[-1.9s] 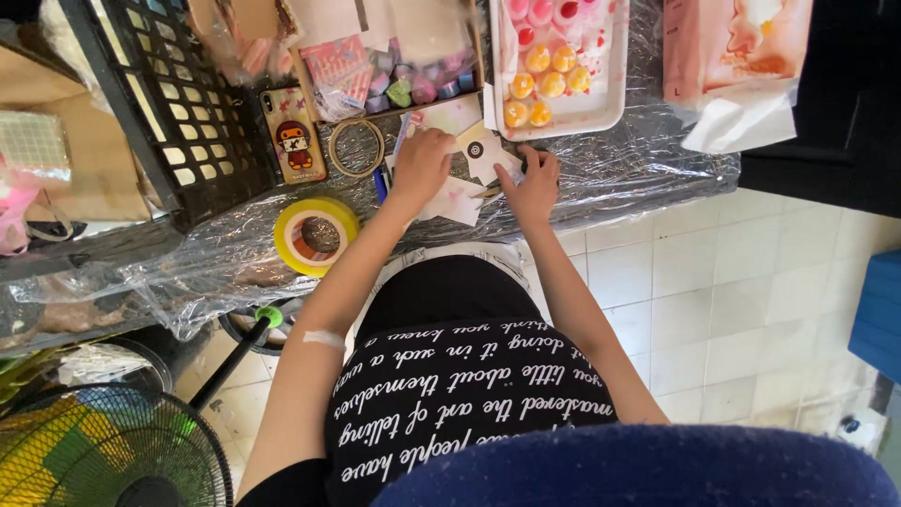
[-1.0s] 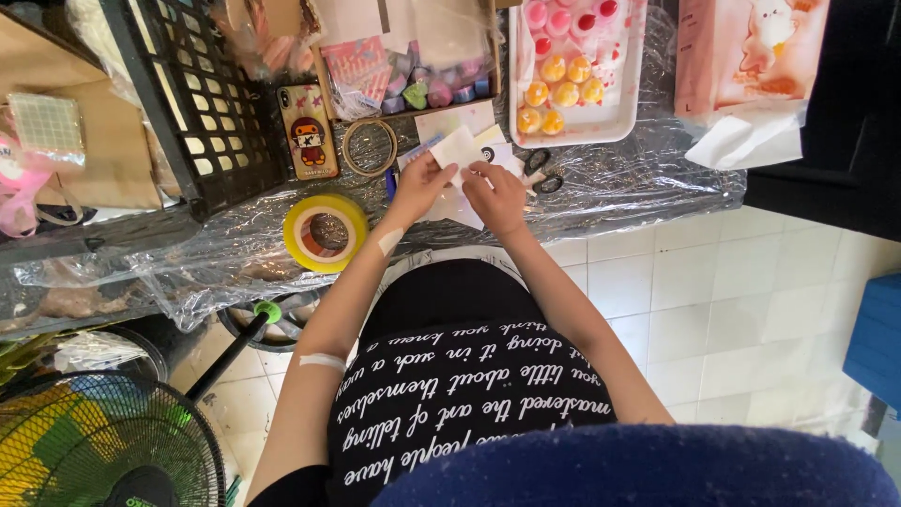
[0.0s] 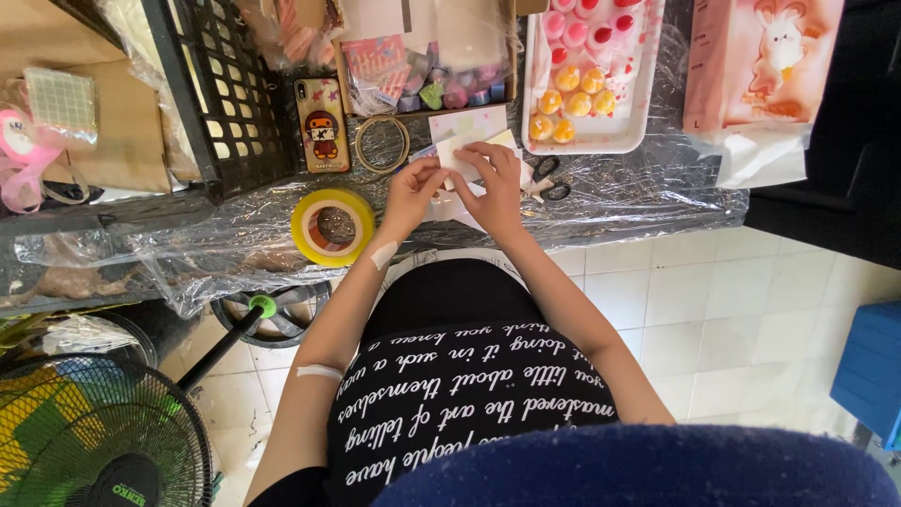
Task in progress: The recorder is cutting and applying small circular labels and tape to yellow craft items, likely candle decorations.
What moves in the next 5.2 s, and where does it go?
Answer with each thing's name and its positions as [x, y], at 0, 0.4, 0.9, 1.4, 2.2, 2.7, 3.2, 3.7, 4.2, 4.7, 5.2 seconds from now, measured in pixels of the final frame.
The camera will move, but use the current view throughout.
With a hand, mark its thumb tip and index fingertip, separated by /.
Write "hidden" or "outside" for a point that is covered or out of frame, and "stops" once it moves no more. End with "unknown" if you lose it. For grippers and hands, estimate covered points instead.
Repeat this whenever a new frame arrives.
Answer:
white paper square: [458, 156] [453, 165] [453, 173] [454, 170] [436, 162] [397, 185] [409, 192] [429, 203] [437, 181] [435, 163] [481, 227]
clear packet with yellow decoration: [458, 196] [458, 196] [458, 196] [458, 196] [458, 196] [451, 197] [467, 169] stops
left hand: [444, 173]/[446, 167] [445, 173]/[445, 165] [447, 182]/[444, 174] [445, 179]/[446, 171] [418, 160]/[415, 153] [381, 176]/[382, 164] [393, 180]/[397, 174] [434, 198]/[435, 193] [434, 175]/[436, 171] [431, 161]/[427, 125] [490, 223]/[503, 169]
right hand: [453, 176]/[457, 154] [452, 176]/[454, 159] [459, 178]/[457, 169] [455, 180]/[461, 170] [466, 161]/[468, 155] [460, 183]/[463, 175] [463, 196]/[467, 194] [565, 150]/[571, 141] [711, 66]/[747, 34] [669, 95]/[673, 83] [542, 178]/[557, 156]

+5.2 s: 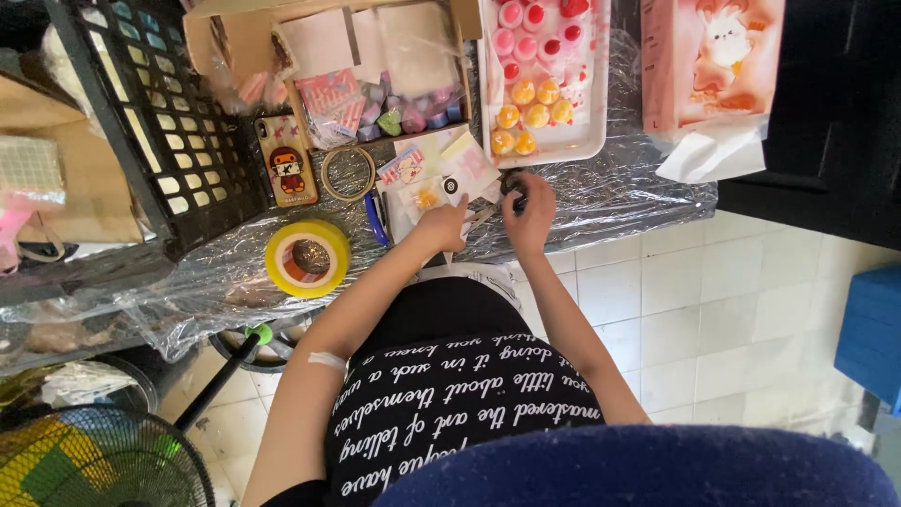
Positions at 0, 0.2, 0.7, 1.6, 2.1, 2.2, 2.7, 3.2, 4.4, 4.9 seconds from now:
black-handled scissors: [500, 201] [497, 200] [484, 209] [475, 205] [475, 190] stops
white paper square: [449, 249] [448, 251] [445, 254] [445, 240] [424, 201] [422, 198] [414, 199] [401, 203] stops
left hand: [457, 245]/[465, 191] [456, 245]/[472, 189] [450, 246]/[471, 199] [459, 232]/[457, 214] [418, 196]/[415, 186] [409, 191]/[413, 184] [401, 201]/[408, 191] [399, 206]/[402, 198] [389, 208]/[388, 200] [391, 207]/[393, 203]
right hand: [500, 200]/[511, 178] [505, 184]/[524, 171] [501, 183]/[506, 178] [472, 192]/[490, 171] [443, 196]/[446, 187] [439, 194]/[442, 188] [405, 208]/[408, 189] [403, 206]/[400, 197] [398, 205]/[397, 198] [393, 209]/[393, 199]

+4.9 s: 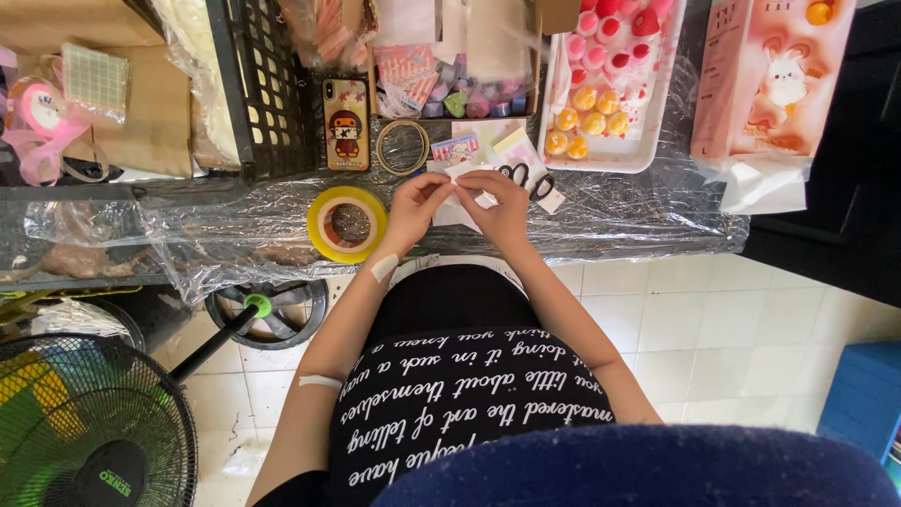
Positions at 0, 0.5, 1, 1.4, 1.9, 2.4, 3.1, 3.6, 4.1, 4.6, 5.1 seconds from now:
white paper square: [458, 183] [456, 190] [457, 190] [410, 192] [403, 178] [358, 137] [363, 77] [428, 17] [415, 14] stops
clear packet with yellow decoration: [473, 185] [473, 185] [473, 185] [473, 185] [473, 185] [473, 185] [473, 185] [473, 185] [473, 184] [461, 180] [452, 173]
left hand: [450, 189]/[451, 186] [454, 193]/[447, 179] [447, 193]/[441, 183] [399, 190]/[393, 180] [388, 172]/[382, 165] [347, 146]/[341, 129] [354, 97]/[350, 89] [423, 36]/[416, 10] [471, 195]/[465, 161] [459, 201]/[458, 165] [439, 180]/[444, 155]
right hand: [460, 189]/[462, 179] [464, 185]/[466, 180] [467, 181]/[471, 179] [504, 170]/[505, 166] [497, 178]/[498, 173] [497, 180]/[498, 175] [493, 181]/[493, 176] [491, 183]/[490, 180] [504, 171]/[503, 165] [506, 178]/[508, 175] [498, 176]/[494, 174]

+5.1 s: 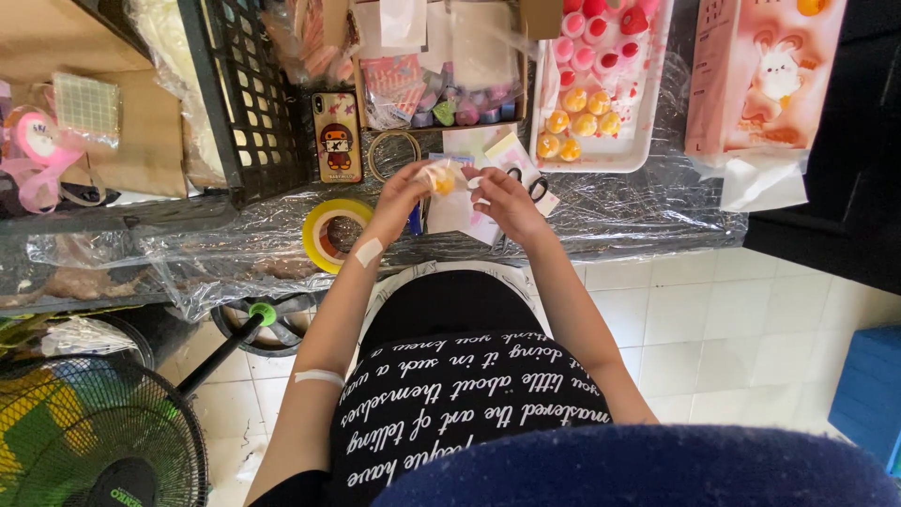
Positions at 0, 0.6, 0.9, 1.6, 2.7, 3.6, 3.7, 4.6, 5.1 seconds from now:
clear packet with yellow decoration: [442, 179] [429, 192] [430, 190] [432, 191] [433, 188] [431, 185] [431, 186] [436, 170] [449, 161]
left hand: [429, 187]/[433, 161] [395, 157]/[428, 164] [399, 164]/[432, 164] [415, 179]/[432, 164] [421, 174]/[438, 159] [425, 180]/[434, 159] [418, 178]/[429, 166] [424, 174]/[426, 146] [443, 177]/[434, 146]
right hand: [486, 180]/[482, 178] [455, 210]/[452, 215] [449, 210]/[449, 210] [452, 182]/[454, 172] [448, 177]/[469, 165] [449, 176]/[457, 153] [438, 183]/[443, 158] [443, 182]/[444, 151] [469, 139]/[459, 144]

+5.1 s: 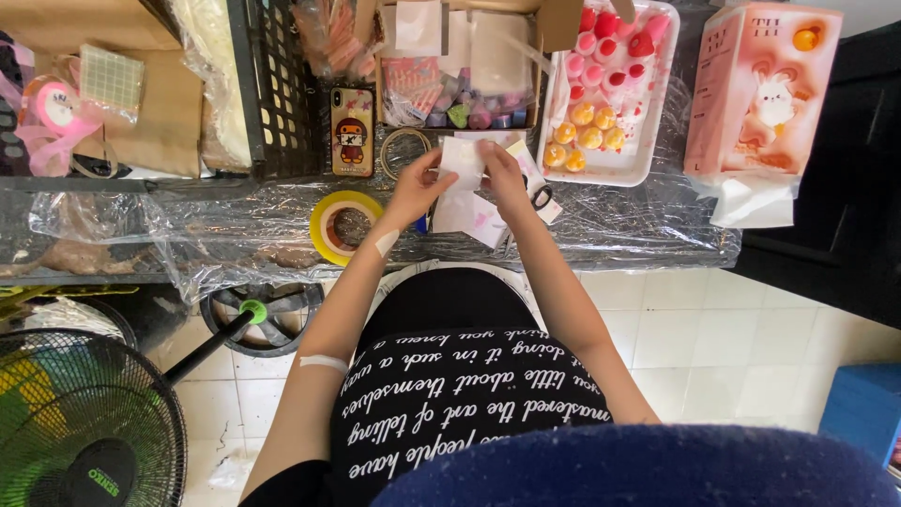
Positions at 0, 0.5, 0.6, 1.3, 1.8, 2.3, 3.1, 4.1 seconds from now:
clear packet with yellow decoration: [462, 163] [430, 150] [428, 150] [467, 151] [456, 168] [441, 172] [508, 150] [642, 190]
left hand: [454, 178]/[448, 148] [427, 163]/[423, 144] [427, 163]/[423, 143] [443, 170]/[436, 146] [433, 164]/[440, 158] [417, 151]/[426, 149] [409, 163]/[415, 159] [492, 181]/[495, 180]
right hand: [484, 143]/[472, 147] [465, 174]/[474, 152] [465, 179]/[471, 163] [481, 161]/[474, 149] [481, 157]/[474, 150] [455, 151]/[454, 154] [535, 134]/[532, 132] [627, 197]/[662, 189]

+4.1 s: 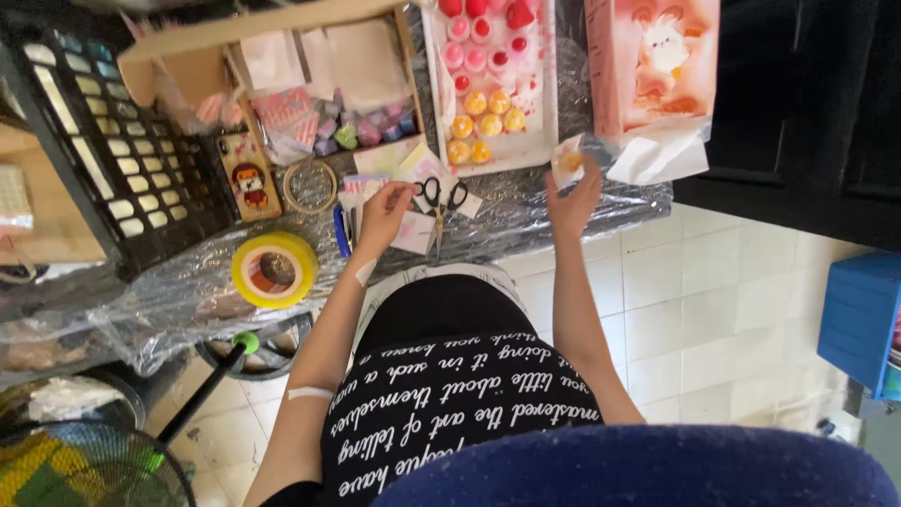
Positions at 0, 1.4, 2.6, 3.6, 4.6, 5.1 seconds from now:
clear packet with yellow decoration: [569, 162] [562, 130] stops
colourful printed card: [366, 187] [365, 188] [357, 186] [347, 182] [342, 176] [342, 176]
empty clear plastic bag: hidden hidden hidden [357, 121] [388, 172] [406, 202]
left hand: [409, 194]/[414, 192] [387, 203]/[384, 192] [357, 198]/[343, 181] [357, 191]/[346, 196] [367, 177]/[375, 167] [392, 203]/[393, 194]
right hand: [555, 173]/[588, 157] [510, 165]/[521, 146] [366, 109]/[353, 84] [362, 129]/[358, 98] [382, 216]/[381, 211] [415, 194]/[415, 189]

